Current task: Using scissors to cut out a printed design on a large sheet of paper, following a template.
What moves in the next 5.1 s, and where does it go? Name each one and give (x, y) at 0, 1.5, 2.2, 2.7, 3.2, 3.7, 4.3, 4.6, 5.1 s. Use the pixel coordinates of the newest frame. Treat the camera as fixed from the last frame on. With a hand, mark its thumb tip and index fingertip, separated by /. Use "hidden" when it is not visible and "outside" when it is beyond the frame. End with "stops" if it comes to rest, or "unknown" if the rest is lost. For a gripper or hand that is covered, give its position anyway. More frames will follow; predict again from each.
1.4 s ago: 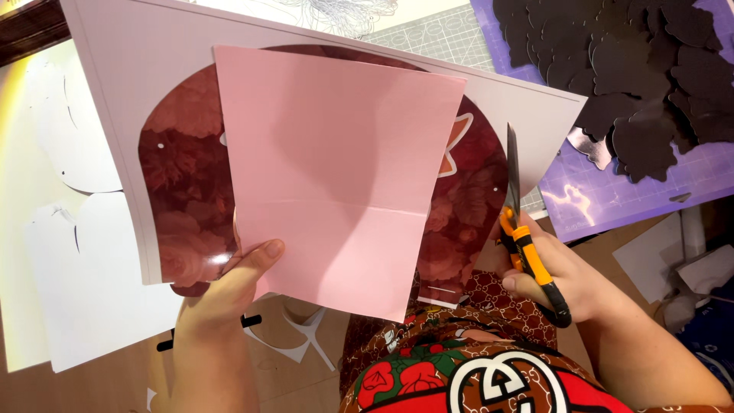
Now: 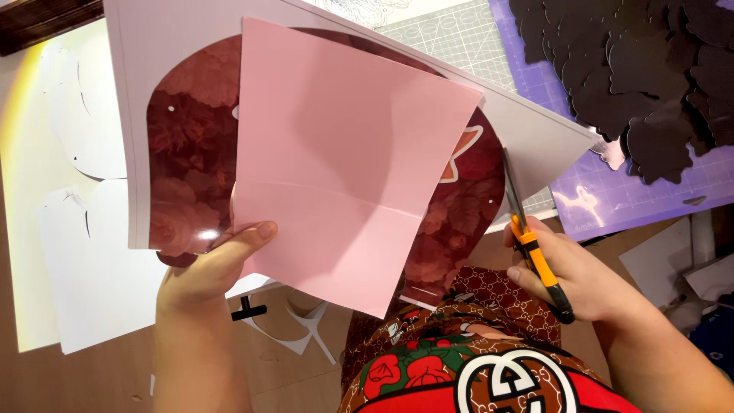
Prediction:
orange and black scissors: (524, 233) (490, 63) (496, 68) (517, 63) (520, 73) (518, 77) (612, 32) (489, 64) (433, 97)
red floral printed sheets with pink cover paper: (338, 166) (373, 159) (372, 162) (364, 166) (365, 175) (362, 176) (364, 179) (368, 203) (369, 208)
left hand: (266, 224)/(258, 218) (246, 202)/(268, 201) (258, 192)/(261, 169) (239, 281)/(291, 203) (324, 301)/(342, 236) (372, 251)/(394, 226) (364, 258)/(404, 265) (370, 263)/(407, 265) (388, 247)/(402, 238)
right hand: (511, 271)/(510, 254) (443, 142)/(458, 86) (450, 134)/(467, 82) (458, 131)/(487, 108) (469, 140)/(493, 86) (464, 148)/(489, 93) (528, 75)/(575, 34) (455, 127)/(471, 81) (419, 144)/(427, 103)

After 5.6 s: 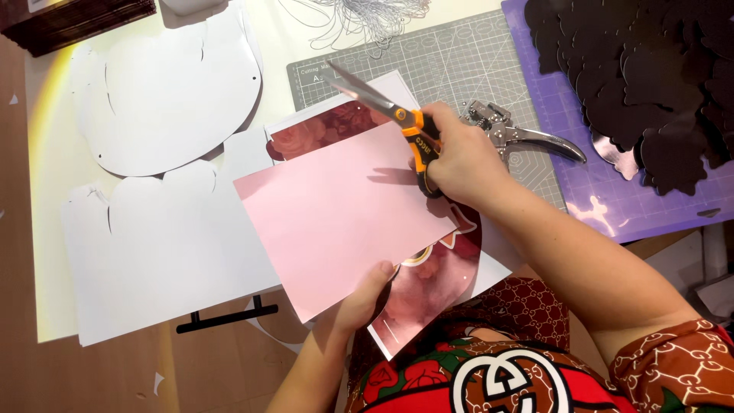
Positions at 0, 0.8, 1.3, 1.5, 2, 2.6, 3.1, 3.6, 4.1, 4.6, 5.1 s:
orange and black scissors: (411, 124) (481, 268) (479, 232) (478, 231) (491, 234) (505, 236) (510, 236) (511, 238) (511, 240) (512, 241) (499, 243)
red floral printed sheets with pink cover paper: (369, 218) (239, 150) (305, 164) (301, 163) (322, 157) (335, 171) (342, 165) (338, 165) (338, 165) (333, 163) (316, 161)
left hand: (403, 250)/(399, 245) (304, 219)/(336, 210) (355, 232)/(365, 213) (357, 237)/(374, 221) (363, 225)/(398, 225) (380, 236)/(402, 217) (388, 236)/(400, 212) (389, 236)/(406, 214) (386, 235)/(402, 210) (380, 238)/(402, 216) (357, 237)/(385, 217)
right hand: (413, 165)/(418, 123) (499, 324)/(452, 271) (473, 295)/(450, 265) (480, 287)/(463, 249) (492, 303)/(456, 234) (474, 283)/(469, 244) (468, 280)/(466, 239) (468, 280)/(473, 261) (482, 286)/(493, 276) (480, 283)/(491, 278) (478, 286)/(487, 239)

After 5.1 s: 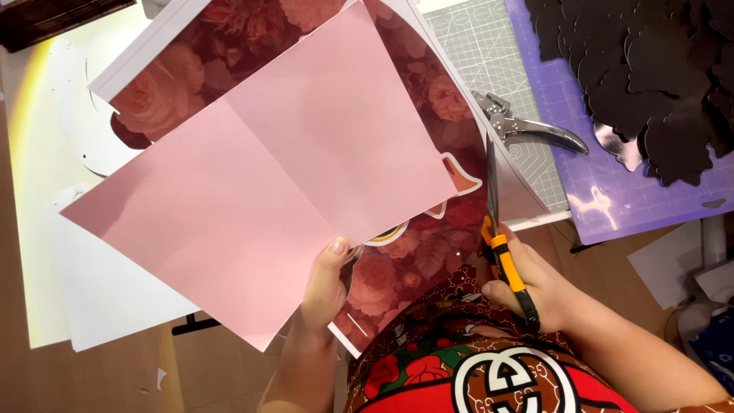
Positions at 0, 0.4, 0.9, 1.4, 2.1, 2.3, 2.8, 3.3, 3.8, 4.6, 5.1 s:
orange and black scissors: (497, 239) (492, 240) (487, 243) (494, 232) (500, 233) (502, 233) (503, 234) (496, 230) (501, 223) stops
red floral printed sheets with pink cover paper: (304, 161) (300, 162) (311, 165) (320, 165) (321, 163) (323, 163) (321, 162) (333, 165) (343, 170) stops
left hand: (349, 238)/(377, 217) (352, 248)/(371, 226) (335, 238)/(374, 235) (348, 241)/(377, 239) (345, 258)/(373, 250) (345, 259)/(371, 250) (344, 259)/(368, 260) (341, 248)/(367, 278) (344, 245)/(373, 264) (362, 251)/(378, 272) (371, 252)/(377, 276)
right hand: (476, 282)/(484, 233) (479, 287)/(475, 255) (500, 313)/(469, 280) (481, 285)/(473, 255) (482, 279)/(478, 249) (484, 277)/(483, 249) (489, 276)/(485, 252) (483, 283)/(474, 255) (489, 269)/(480, 231) (489, 261)/(483, 228) (488, 266)/(481, 241)

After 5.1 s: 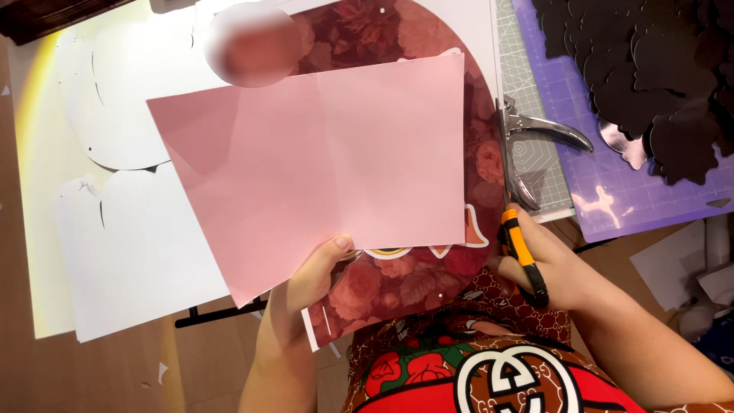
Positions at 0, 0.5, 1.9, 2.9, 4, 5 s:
orange and black scissors: (510, 219) (524, 205) (536, 213) (536, 211) (530, 210) (540, 212)
red floral printed sheets with pink cover paper: (353, 163) (374, 172) (380, 175) stops
left hand: (378, 248)/(383, 272) (352, 240)/(347, 267) (371, 241)/(385, 258) (349, 240)/(354, 274) (337, 231)/(337, 271) (332, 236)/(349, 271)
right hand: (494, 264)/(488, 239) (510, 261)/(510, 243) (509, 267)/(496, 233) (516, 264)/(526, 251) (513, 270)/(508, 234) (523, 264)/(525, 255)

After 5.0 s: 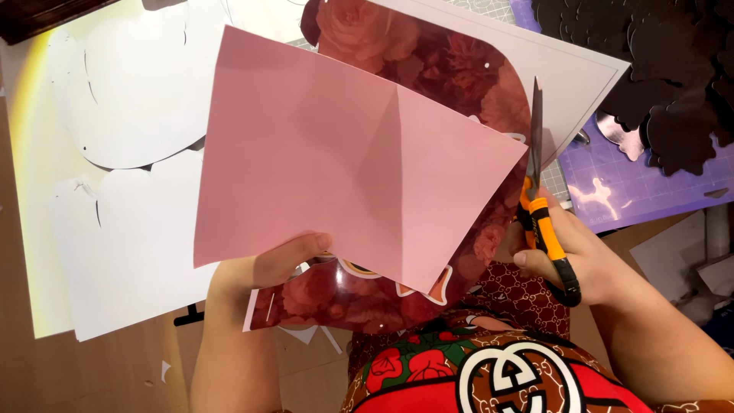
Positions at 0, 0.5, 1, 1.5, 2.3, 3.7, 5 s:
orange and black scissors: (536, 206) (533, 208) (528, 211) (523, 201) (538, 209) (544, 226) (542, 228)
red floral printed sheets with pink cover paper: (378, 174) (373, 173) (361, 168) (359, 167) (360, 173) (339, 179) (355, 197)
left hand: (327, 235)/(345, 270) (312, 232)/(325, 264) (302, 230)/(306, 249) (296, 228)/(283, 202) (299, 232)/(287, 254) (273, 224)/(267, 246) (281, 238)/(289, 227)
right hand: (519, 259)/(521, 250) (517, 255)/(521, 230) (515, 254)/(511, 231) (525, 277)/(491, 257) (514, 266)/(515, 245) (534, 270)/(537, 267) (532, 286)/(549, 270)

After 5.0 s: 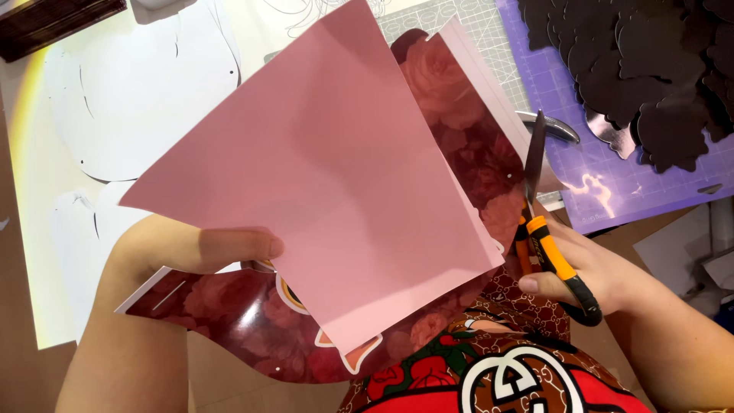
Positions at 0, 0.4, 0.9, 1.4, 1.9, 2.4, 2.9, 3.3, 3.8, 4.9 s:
orange and black scissors: (536, 226) (536, 229) (536, 231) (534, 234) (538, 237) (537, 237) (537, 240) (534, 241) (536, 242) (535, 235)
red floral printed sheets with pink cover paper: (344, 201) (344, 201) (341, 200) (338, 201) (342, 203) (342, 206) (340, 208) (338, 211) (343, 211) (356, 226)
left hand: (271, 244)/(279, 233) (272, 242)/(276, 249) (271, 240)/(269, 248) (262, 239)/(277, 227) (267, 238)/(281, 231) (263, 239)/(274, 233) (260, 241)/(269, 237) (258, 242)/(268, 237) (263, 243)/(278, 233) (279, 246)/(285, 239)
right hand: (527, 285)/(543, 268) (525, 282)/(535, 265) (529, 285)/(527, 264) (530, 290)/(534, 281) (529, 295)/(527, 276) (530, 293)/(520, 266) (526, 294)/(544, 283) (526, 288)/(534, 282) (528, 280)/(546, 285) (527, 292)/(488, 232)

